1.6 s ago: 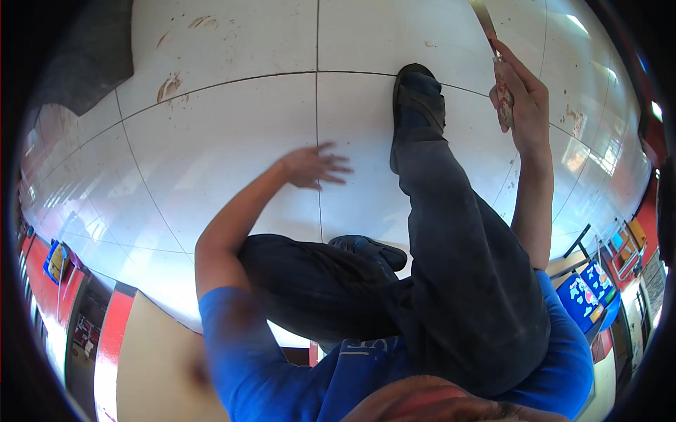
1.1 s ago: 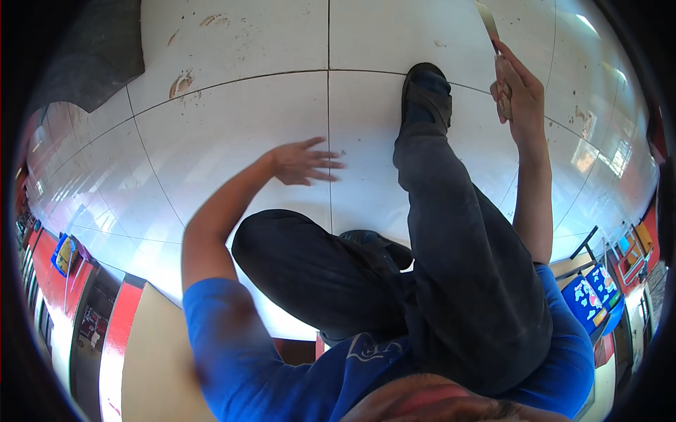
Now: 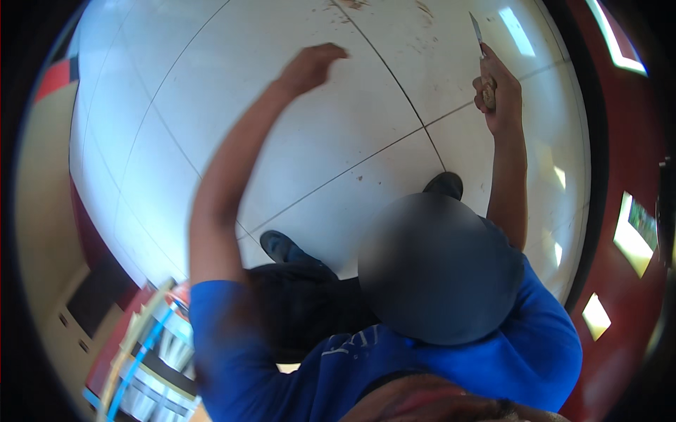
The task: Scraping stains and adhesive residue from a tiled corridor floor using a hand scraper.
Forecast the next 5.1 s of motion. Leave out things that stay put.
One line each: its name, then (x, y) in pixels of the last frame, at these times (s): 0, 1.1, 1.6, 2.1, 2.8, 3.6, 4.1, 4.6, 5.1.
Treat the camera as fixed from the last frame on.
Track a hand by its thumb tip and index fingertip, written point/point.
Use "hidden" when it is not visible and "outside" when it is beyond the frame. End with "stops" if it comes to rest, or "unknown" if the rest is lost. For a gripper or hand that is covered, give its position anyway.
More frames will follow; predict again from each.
metal hand scraper with wooden handle: (484, 57) (469, 116) (438, 20) (433, 17) (442, 44) (445, 32) (443, 48) (441, 41) (438, 16)
left hand: (330, 68)/(343, 62) (357, 21)/outside outside (333, 52)/(309, 36) (277, 56)/(271, 53) (447, 41)/(463, 46) (449, 47)/(457, 50) (450, 42)/(457, 44) (452, 30)/(459, 35)
right hand: (489, 64)/(481, 50) (473, 122)/(468, 117) (443, 30)/(441, 29) (442, 18)/(436, 22) (450, 49)/(445, 44) (460, 47)/(455, 45) (458, 56)/(454, 54) (460, 45)/(455, 47) (460, 36)/(455, 34)

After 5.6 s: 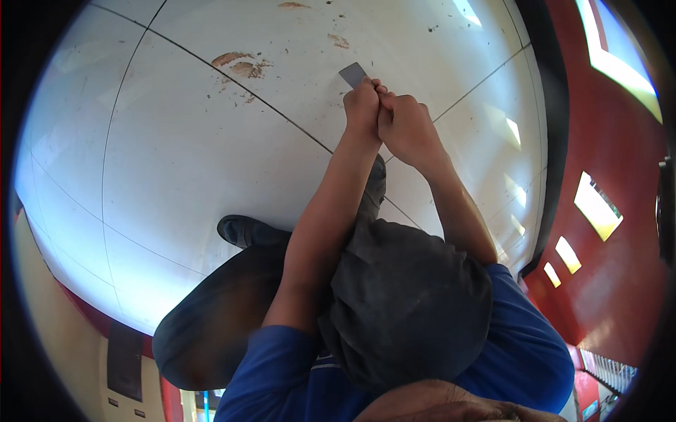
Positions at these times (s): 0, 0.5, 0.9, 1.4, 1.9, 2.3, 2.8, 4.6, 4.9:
metal hand scraper with wooden handle: (362, 82) (351, 40) (357, 57) (346, 12) (367, 36) (350, 12) (362, 75) hidden (354, 22)
left hand: (371, 67)/(378, 72) (367, 46)/(375, 52) (368, 48)/(375, 49) (367, 21)/(378, 26) (376, 31)/(383, 32) (372, 22)/(379, 23) (373, 68)/(378, 68) (371, 14)/(375, 14) (369, 19)/(368, 19)
right hand: (380, 91)/(376, 88) (379, 66)/(380, 72) (381, 68)/(376, 68) (382, 41)/(381, 50) (390, 44)/(390, 52) (385, 42)/(387, 51) (384, 86)/(385, 89) (386, 35)/(386, 40) (384, 41)/(393, 52)

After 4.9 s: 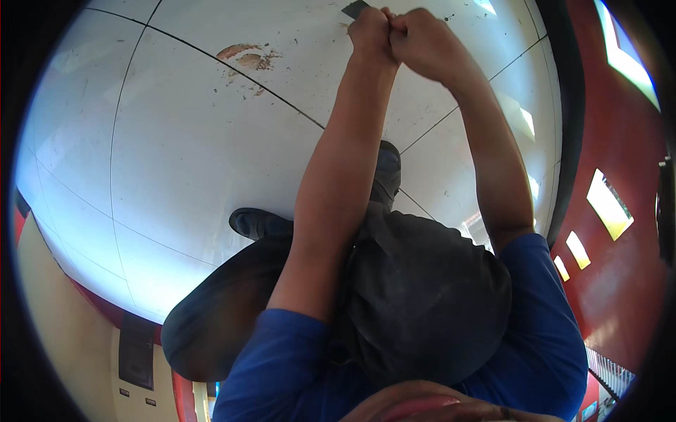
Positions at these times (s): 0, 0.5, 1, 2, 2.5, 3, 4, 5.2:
metal hand scraper with wooden handle: (363, 13) (358, 13) outside (333, 22) (303, 7) (317, 72) (255, 52) (278, 53)
left hand: (378, 8)/(377, 9) (373, 12)/(378, 9) outside (346, 15)/(354, 14) (326, 6)/(333, 10) (327, 62)/(333, 67) (277, 36)/(284, 34) (296, 42)/(303, 39)
right hand: (396, 32)/(405, 44) (388, 29)/(386, 33) (394, 18)/(393, 26) (358, 31)/(359, 34) (337, 26)/(330, 24) (339, 88)/(341, 89) (289, 63)/(300, 65) (308, 62)/(319, 63)

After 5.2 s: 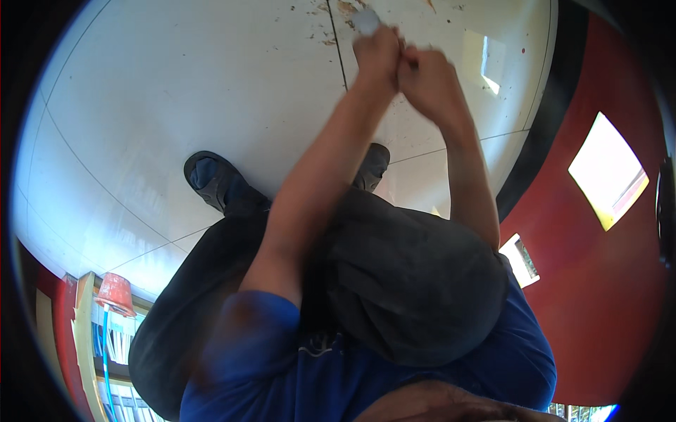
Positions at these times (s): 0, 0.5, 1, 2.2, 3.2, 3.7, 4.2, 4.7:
metal hand scraper with wooden handle: (373, 28) (381, 62) (362, 20) (378, 41) (354, 36) (370, 59) (356, 24) (372, 41)
left hand: (389, 32)/(399, 35) (397, 61)/(404, 63) (379, 21)/(389, 25) (389, 42)/(398, 45) (367, 36)/(375, 41) (377, 52)/(385, 55) (369, 25)/(379, 35) (372, 30)/(378, 35)
right hand: (403, 58)/(401, 63) (411, 88)/(409, 94) (392, 54)/(389, 55) (406, 73)/(403, 80) (379, 70)/(377, 73) (392, 90)/(384, 91) (382, 66)/(376, 70) (388, 70)/(388, 65)

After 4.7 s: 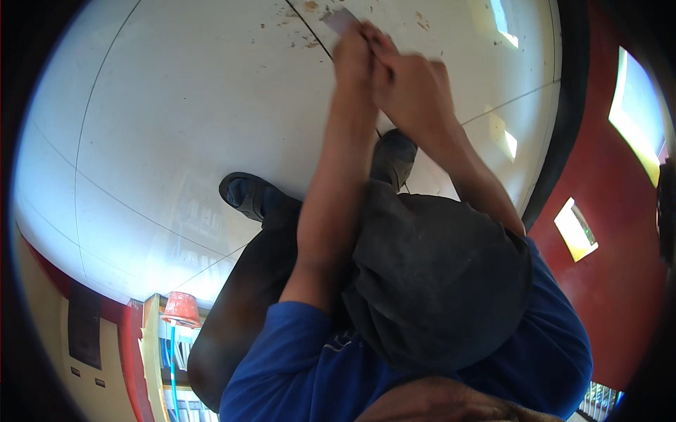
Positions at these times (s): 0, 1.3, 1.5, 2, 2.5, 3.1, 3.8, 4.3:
metal hand scraper with wooden handle: (353, 27) (336, 10) (342, 10) (359, 41) hidden hidden (320, 10) outside
left hand: (353, 15)/(360, 19) (371, 6)/(377, 9) (360, 3)/(371, 11) (362, 26)/(373, 28) (367, 17)/(374, 23) outside (340, 8)/(350, 6) outside
right hand: (375, 52)/(375, 46) (382, 33)/(382, 33) (386, 32)/(387, 31) (391, 62)/(388, 58) (362, 29)/(357, 35) (361, 15)/(366, 23) (366, 28)/(380, 36) (375, 15)/(369, 17)

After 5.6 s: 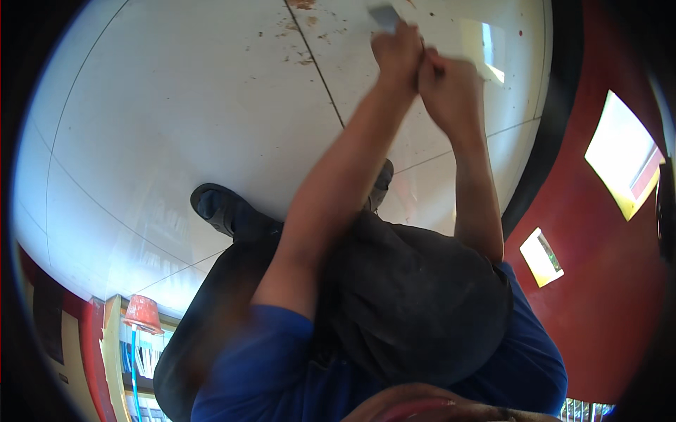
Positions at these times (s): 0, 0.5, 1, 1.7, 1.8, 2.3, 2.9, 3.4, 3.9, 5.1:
metal hand scraper with wooden handle: (392, 23) (415, 48) (429, 21) (436, 39) (447, 26) (440, 49) (470, 46) (488, 112) (491, 129) (409, 126)
left hand: (411, 31)/(416, 33) (427, 53)/(433, 57) (449, 34)/(454, 34) (437, 34)/(443, 38) (454, 31)/(461, 37) (447, 41)/(454, 46) (444, 12)/(442, 27) (415, 11)/outside (422, 73)/(413, 40) (321, 124)/(340, 102)
right hand: (424, 55)/(427, 67) (446, 73)/(444, 83) (460, 53)/(455, 63) (463, 59)/(461, 65) (471, 61)/(468, 68) (462, 71)/(458, 71) (478, 61)/(473, 52) (497, 130)/(489, 114) (498, 143)/(492, 126) (416, 149)/(412, 135)

